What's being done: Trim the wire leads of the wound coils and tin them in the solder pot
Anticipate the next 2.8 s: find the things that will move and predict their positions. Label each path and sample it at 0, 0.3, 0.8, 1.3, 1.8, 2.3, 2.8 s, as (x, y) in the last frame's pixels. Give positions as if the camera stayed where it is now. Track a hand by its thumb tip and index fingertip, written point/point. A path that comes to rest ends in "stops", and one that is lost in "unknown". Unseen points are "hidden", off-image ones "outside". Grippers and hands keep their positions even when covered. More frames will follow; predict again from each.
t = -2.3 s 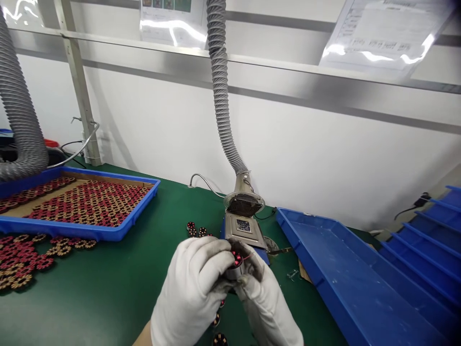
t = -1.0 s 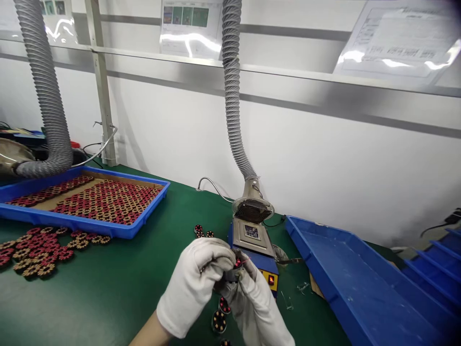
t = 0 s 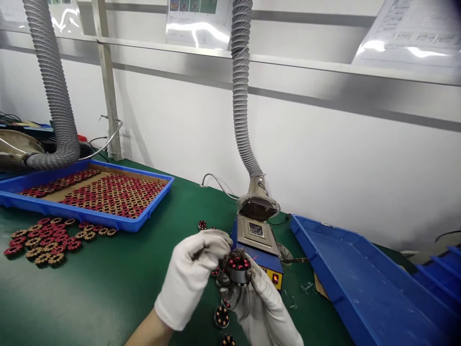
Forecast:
wound coil with red core: (238, 266) (240, 266) (241, 266) (240, 272) (241, 270) (250, 262) (246, 271)
left hand: (218, 255)/(229, 253) (227, 265)/(237, 261) (218, 255)/(228, 250) (223, 259)/(231, 259) (213, 261)/(224, 258) (221, 258)/(231, 263) (228, 250)/(229, 236)
right hand: (251, 270)/(241, 252) (247, 269)/(240, 247) (256, 269)/(241, 255) (255, 271)/(238, 256) (256, 276)/(245, 254) (240, 273)/(258, 252) (232, 274)/(258, 274)

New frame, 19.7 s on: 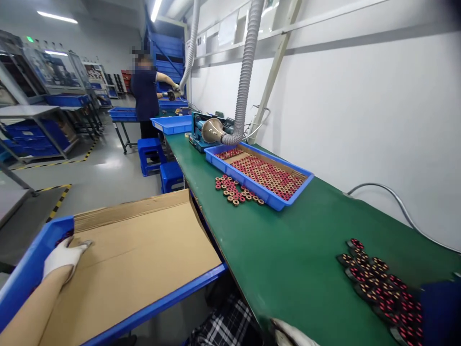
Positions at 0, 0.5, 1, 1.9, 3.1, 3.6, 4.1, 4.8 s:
handful of wound coils: hidden hidden hidden (354, 285) (287, 245) (173, 229) (172, 233) (172, 233)
handful of wound coils: hidden hidden outside outside hidden hidden (261, 254) (188, 246)
left hand: (92, 236)/(77, 235) (164, 260)/(163, 239) (264, 274)/(269, 258) (374, 305)/(366, 278) (297, 266)/(297, 243) (182, 238)/(178, 227) (158, 226)/(156, 225) unknown

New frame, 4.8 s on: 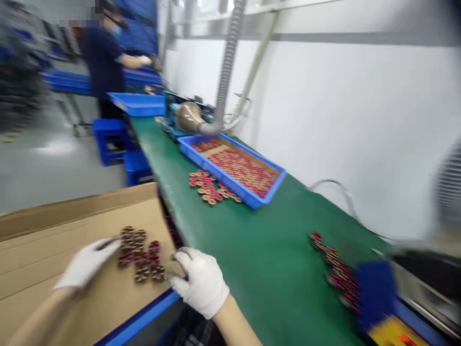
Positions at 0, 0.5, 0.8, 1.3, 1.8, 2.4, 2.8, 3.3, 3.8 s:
handful of wound coils: hidden hidden hidden (319, 254) (318, 245) (307, 243) (296, 249) (299, 254) (104, 259)
handful of wound coils: hidden hidden (323, 254) (325, 280) (329, 272) (316, 278) (310, 294) (310, 302) hidden
right hand: (173, 277)/(176, 259) (325, 249)/(338, 245) (318, 256)/(324, 248) (314, 280)/(331, 272) (320, 270)/(332, 266) (310, 279)/(313, 270) (305, 300)/(305, 282) (303, 307)/(303, 293) unknown

